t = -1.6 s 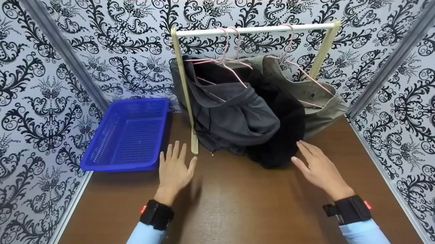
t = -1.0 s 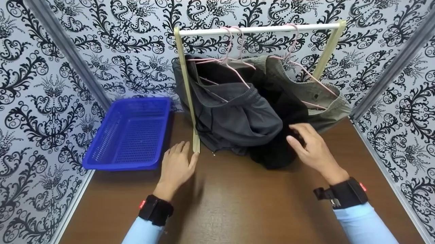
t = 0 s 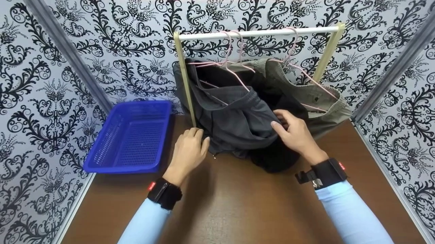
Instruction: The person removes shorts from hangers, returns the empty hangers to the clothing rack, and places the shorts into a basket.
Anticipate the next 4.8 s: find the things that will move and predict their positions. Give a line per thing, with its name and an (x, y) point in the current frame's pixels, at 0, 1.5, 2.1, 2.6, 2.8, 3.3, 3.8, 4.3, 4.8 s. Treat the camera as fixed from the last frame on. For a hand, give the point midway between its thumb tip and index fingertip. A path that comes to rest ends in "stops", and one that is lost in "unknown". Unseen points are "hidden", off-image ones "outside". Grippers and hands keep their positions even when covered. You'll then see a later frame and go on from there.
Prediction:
dark gray shorts: (237, 124) (236, 123) (239, 121) (240, 121) (241, 122) (244, 126) (247, 132) (247, 137) (249, 141)
pink wire hanger: (225, 68) (225, 68) (230, 65) (232, 64) (235, 65) (244, 72) (251, 83) (252, 92) (253, 100)
left hand: (206, 136) (213, 129) (213, 129) (213, 130) (213, 130) (210, 132) (209, 132) (207, 133) (206, 135)
right hand: (275, 120) (267, 111) (274, 112) (276, 111) (277, 113) (286, 123) (291, 132) (293, 138) (296, 143)

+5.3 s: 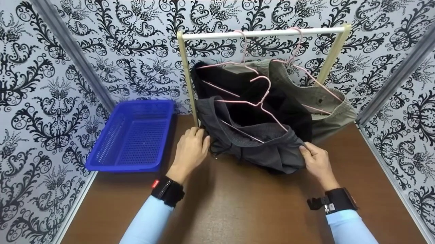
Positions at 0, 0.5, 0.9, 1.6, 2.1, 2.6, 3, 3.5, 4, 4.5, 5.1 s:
dark gray shorts: (252, 146) (253, 150) (253, 153) (250, 155) (246, 155) (241, 158) (240, 160) (238, 163) (234, 169) stops
pink wire hanger: (259, 106) (260, 112) (258, 116) (245, 123) (240, 123) (237, 126) (239, 128) (241, 131) (243, 139) (246, 143) (248, 141)
left hand: (207, 136) (206, 137) (205, 138) (200, 132) (197, 129) (193, 133) (192, 134) (191, 134) (192, 137) (192, 136) (194, 133)
right hand: (302, 151) (306, 154) (305, 156) (299, 157) (298, 156) (289, 156) (288, 158) (289, 162) (281, 172) (280, 176) (283, 176)

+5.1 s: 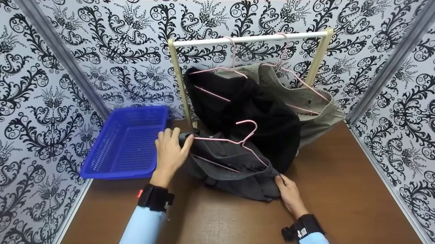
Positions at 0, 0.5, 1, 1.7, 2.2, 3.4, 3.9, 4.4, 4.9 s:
dark gray shorts: (231, 174) (231, 174) (230, 173) (228, 170) (228, 166) (226, 163) stops
left hand: (187, 137) (184, 136) (181, 134) (176, 132) (174, 130) (168, 134) (164, 134) stops
right hand: (277, 177) (278, 176) (279, 176) (275, 176) (278, 176) (285, 171) (288, 174) stops

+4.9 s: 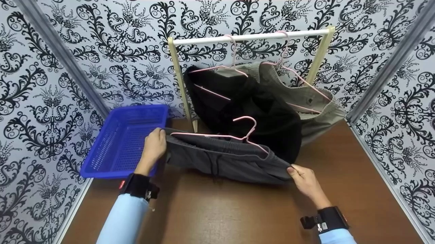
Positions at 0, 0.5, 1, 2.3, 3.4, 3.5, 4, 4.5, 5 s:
dark gray shorts: (226, 160) (227, 162) (228, 162) (229, 165) (230, 166) stops
pink wire hanger: (244, 140) (246, 141) (244, 141) (245, 141) (250, 138) (250, 139) (260, 131) (253, 129) (247, 124)
left hand: (164, 135) (167, 135) (169, 137) (174, 143) (177, 146) (177, 147) (180, 149) (181, 144) (183, 141)
right hand: (292, 174) (288, 174) (290, 175) (290, 171) (291, 171) (292, 170) (291, 170) (287, 169) (283, 171)

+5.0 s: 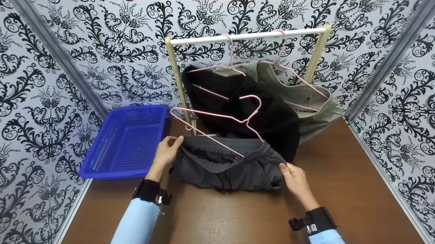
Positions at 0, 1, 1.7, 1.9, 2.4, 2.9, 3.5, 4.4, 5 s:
pink wire hanger: (245, 123) (234, 125) (226, 131) (226, 130) (225, 129) (220, 126) (213, 123) (210, 121) (208, 121)
left hand: (181, 141) (191, 129) (215, 128) (218, 129) (216, 130) (211, 127) (204, 124) (201, 123) (199, 123)

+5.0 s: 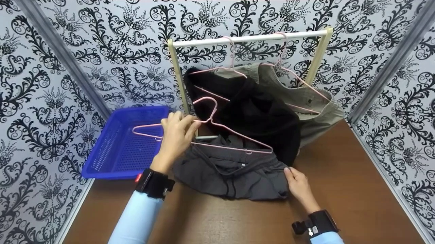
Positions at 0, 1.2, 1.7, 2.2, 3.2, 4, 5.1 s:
pink wire hanger: (209, 122) (226, 131) (230, 131) (236, 127) (253, 114) (255, 103) (238, 93)
left hand: (200, 125) (217, 132) (220, 130) (214, 124) (208, 120) (202, 122) (202, 126)
right hand: (287, 173) (274, 170) (278, 174) (281, 173) (287, 168) (287, 161) (287, 147)

